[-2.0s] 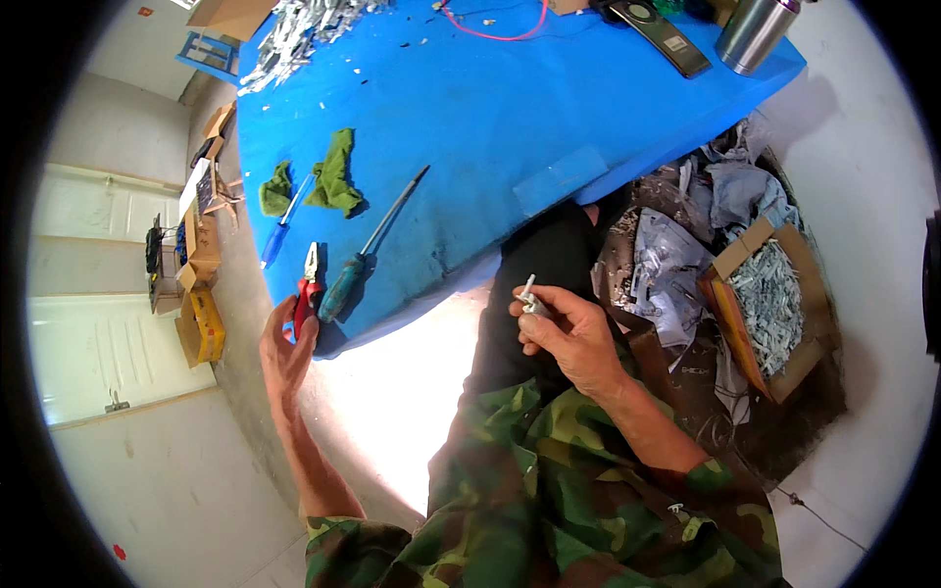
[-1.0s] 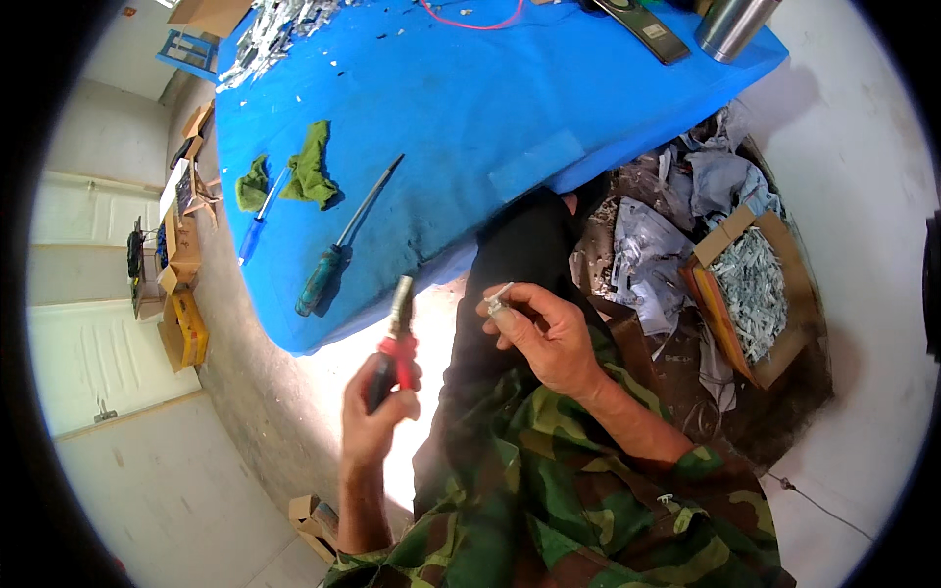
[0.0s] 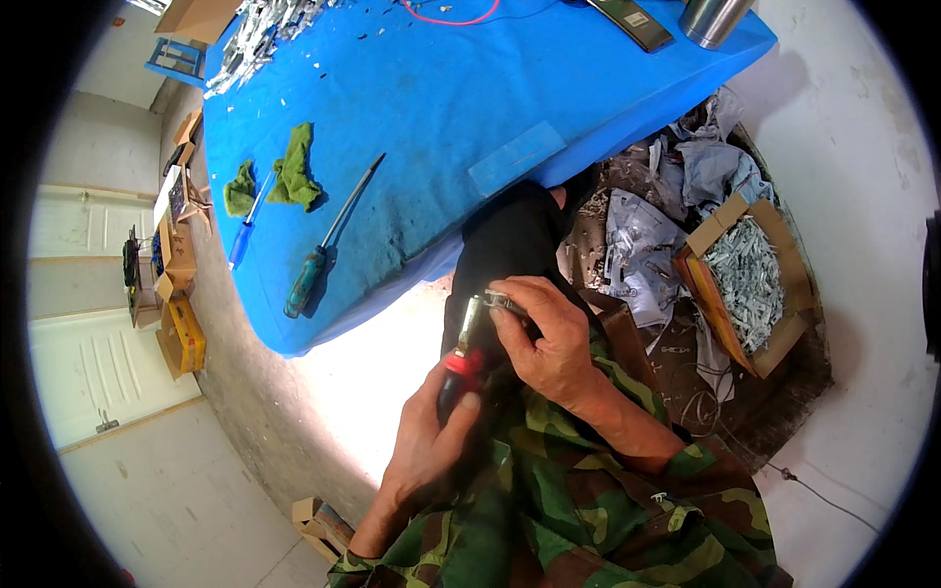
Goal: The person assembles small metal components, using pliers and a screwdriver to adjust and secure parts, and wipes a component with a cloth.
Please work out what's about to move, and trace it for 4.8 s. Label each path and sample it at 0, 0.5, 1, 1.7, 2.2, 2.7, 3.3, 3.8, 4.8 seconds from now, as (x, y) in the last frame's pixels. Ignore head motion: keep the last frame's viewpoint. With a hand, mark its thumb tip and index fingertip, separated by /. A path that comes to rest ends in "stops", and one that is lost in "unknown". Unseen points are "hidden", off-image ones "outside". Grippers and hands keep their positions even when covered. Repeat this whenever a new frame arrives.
red-handled pliers: (460, 362) (463, 358) (472, 364) (450, 358) (448, 359) (451, 365) (414, 353) (377, 353) (392, 361)
small metal component with white plastic part: (497, 300) (496, 301) (502, 302) (498, 303) (486, 310) (488, 310) (498, 304) (428, 318) (436, 316)
left hand: (476, 397)/(466, 357) (467, 394)/(456, 350) (478, 393)/(476, 369) (465, 393)/(451, 356) (458, 394)/(446, 353) (462, 393)/(461, 377) (432, 381)/(424, 356) (398, 380)/(388, 351) (406, 390)/(390, 355)
right hand: (499, 311)/(499, 285) (498, 310)/(498, 287) (501, 308)/(499, 289) (498, 314)/(495, 290) (487, 318)/(484, 294) (490, 317)/(482, 299) (510, 291)/(487, 289) (434, 317)/(412, 314) (436, 327)/(418, 306)

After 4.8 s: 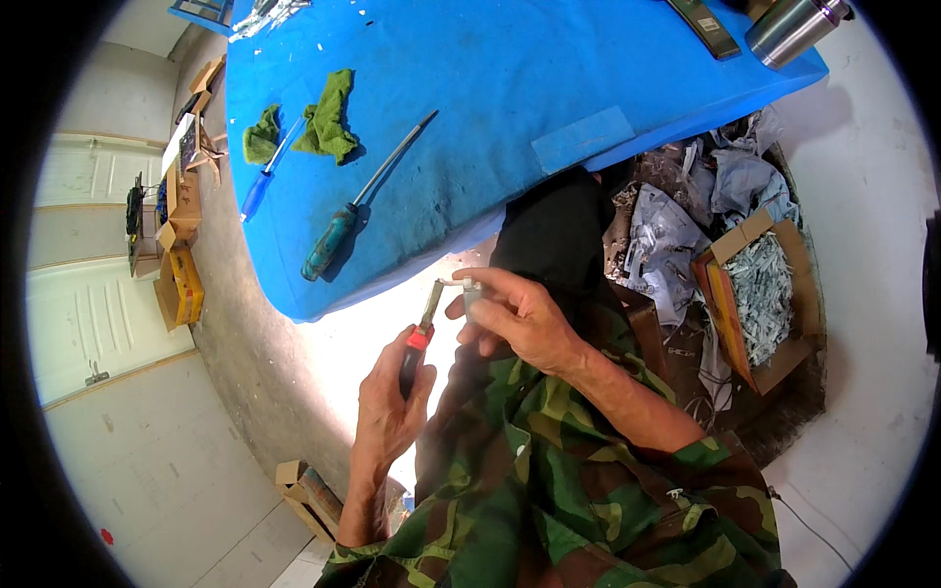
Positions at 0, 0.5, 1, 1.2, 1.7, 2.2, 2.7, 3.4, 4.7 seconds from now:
red-handled pliers: (419, 338) (423, 337) (426, 339) (428, 336) (292, 280) (278, 236) stops
small blue-handled screwdriver: (265, 175) (265, 175) (265, 175) (265, 175) (265, 175) (265, 175) (266, 179) (394, 331) (404, 343)
small metal component with white plastic part: (472, 294) (472, 293) (476, 296) (481, 289) (490, 275) (499, 270) (498, 269) (499, 272) (493, 279)
left hand: (428, 369)/(414, 330) (428, 363)/(421, 334) (435, 365)/(431, 344) (437, 365)/(431, 341) (313, 307)/(300, 292) (294, 253)/(273, 242) (256, 205)/(246, 189) (360, 361)/(365, 331) (369, 371)/(377, 340)
right hand: (473, 306)/(453, 281) (477, 311)/(458, 277) (477, 313)/(464, 283) (482, 303)/(469, 275) (493, 288)/(480, 257) (501, 279)/(485, 256) (502, 278)/(492, 248) (492, 288)/(485, 260) (474, 304)/(480, 265)

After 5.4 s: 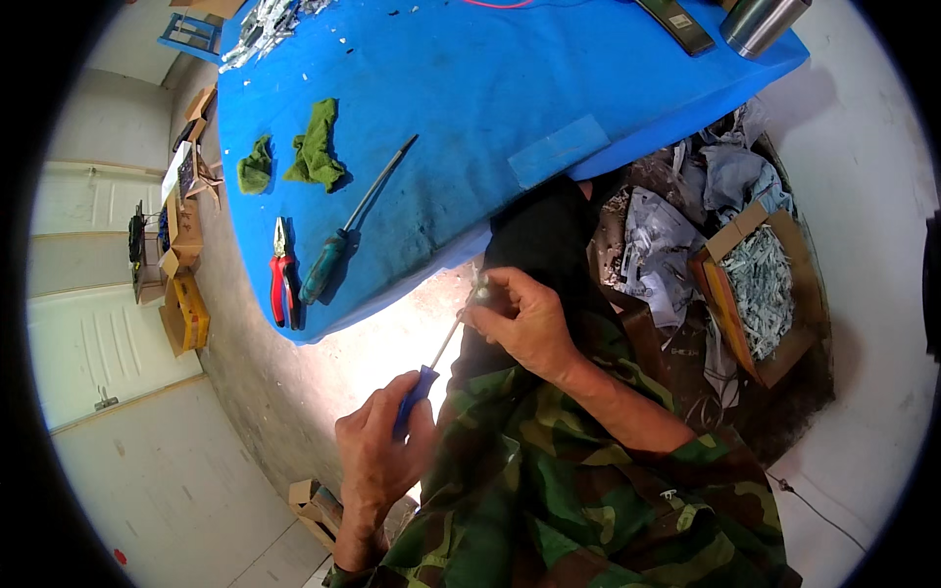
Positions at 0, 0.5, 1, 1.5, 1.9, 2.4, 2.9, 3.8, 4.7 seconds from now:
small blue-handled screwdriver: (428, 375) (444, 378) (435, 377) (445, 371) (447, 369) (447, 373) (448, 375) (471, 372) (478, 361)
small metal component with white plastic part: (482, 293) (487, 290) (480, 294) (487, 290) (492, 287) (496, 280) (496, 279) (499, 276) (506, 270)
left hand: (422, 404)/(414, 373) (444, 409)/(432, 380) (434, 403)/(427, 369) (445, 401)/(441, 365) (445, 405)/(440, 369) (449, 401)/(440, 364) (447, 401)/(441, 365) (479, 394)/(468, 355) (480, 377)/(474, 348)
right hand: (467, 311)/(474, 285) (468, 307)/(480, 290) (492, 288)/(477, 284) (501, 275)/(484, 277) (505, 272)/(483, 269) (516, 266)/(495, 260) (517, 267)/(501, 261) (523, 263)/(505, 258) (533, 255)/(513, 250)

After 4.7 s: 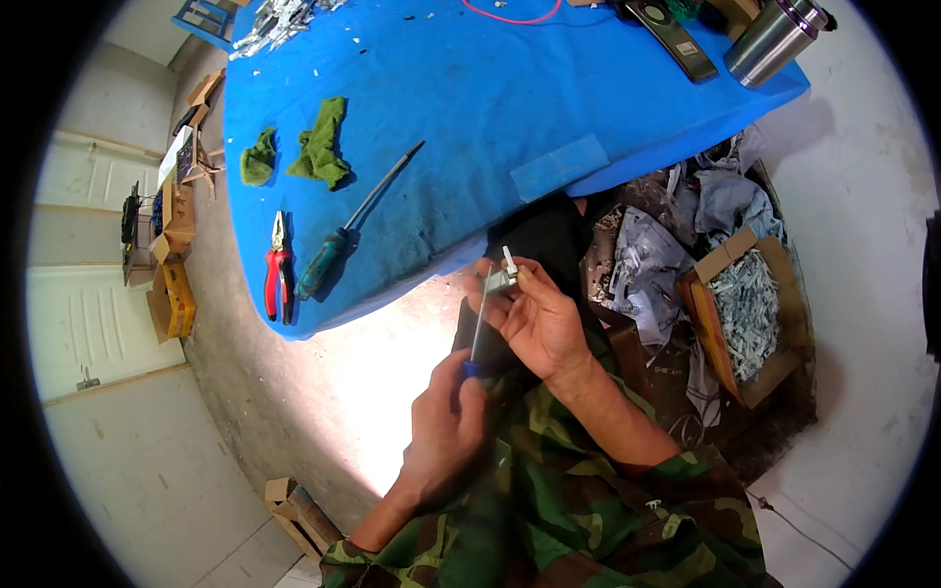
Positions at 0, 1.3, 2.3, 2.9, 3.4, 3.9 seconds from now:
small blue-handled screwdriver: (470, 366) (252, 251) (268, 230) stops
small metal component with white plastic part: (501, 279) (492, 301) (474, 341) (477, 351) (476, 361) (483, 365)
left hand: (470, 382)/(465, 354) (255, 263)/(250, 258) (450, 344)/(450, 337) (454, 361)/(447, 354) (458, 372)/(457, 371) (456, 373)/(449, 378)
right hand: (528, 267)/(509, 260) (492, 302)/(478, 291) (471, 359)/(466, 330) (481, 362)/(477, 337) (483, 367)/(473, 343) (481, 382)/(467, 353)

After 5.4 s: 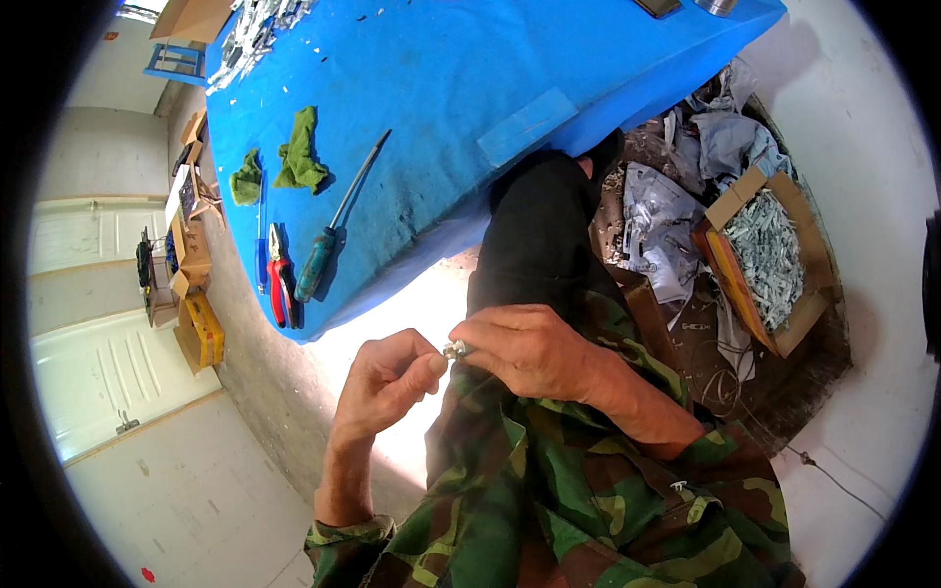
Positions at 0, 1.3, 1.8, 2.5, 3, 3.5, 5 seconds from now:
small metal component with white plastic part: (457, 350) (476, 322) (503, 316) (558, 280) (757, 295) (696, 227) (523, 275)
left hand: (442, 358)/(438, 375) (454, 346)/(449, 337) (472, 332)/(484, 336) (488, 315)/(511, 331) (456, 289)/(471, 310) (504, 299)/(509, 311) (514, 301)/(506, 276)
right hand: (469, 360)/(459, 335) (470, 348)/(458, 317) (487, 332)/(483, 312) (540, 291)/(531, 289) (769, 277)/(766, 279) (705, 235)/(691, 220) (530, 273)/(518, 262)

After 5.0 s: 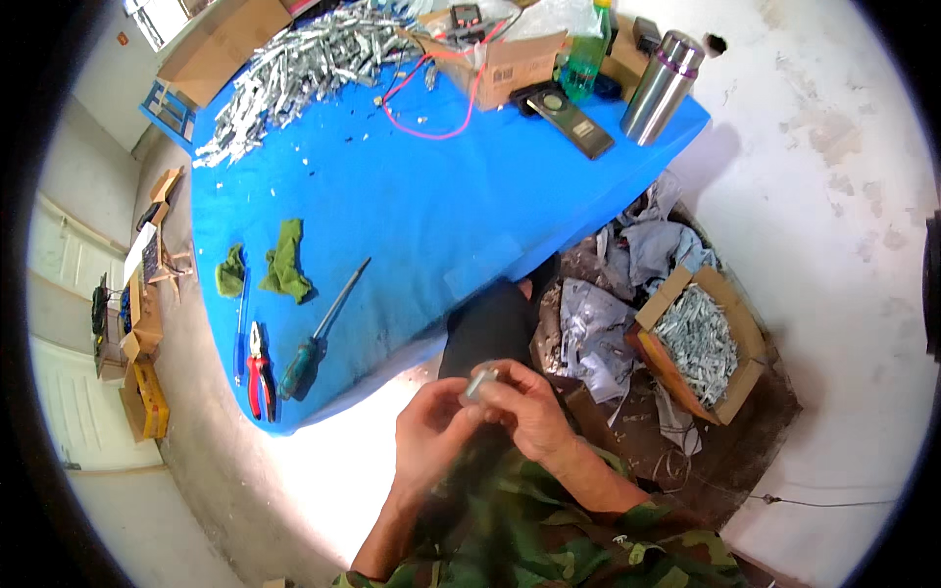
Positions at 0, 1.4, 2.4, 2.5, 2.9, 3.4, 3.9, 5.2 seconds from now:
left hand: (474, 405)/(465, 386) (362, 495)/(372, 505) (226, 357)/(228, 359) (227, 353)/(226, 354) (232, 337)/(225, 331) (227, 340)/(237, 345) (227, 342)/(237, 349) (226, 343)/(237, 355)
right hand: (485, 383)/(475, 375) (432, 303)/(437, 306) (498, 132)/(500, 140) (493, 146)/(496, 152) (466, 205)/(471, 197) (470, 208)/(474, 204) (469, 208)/(471, 203) (435, 115)/(443, 112)

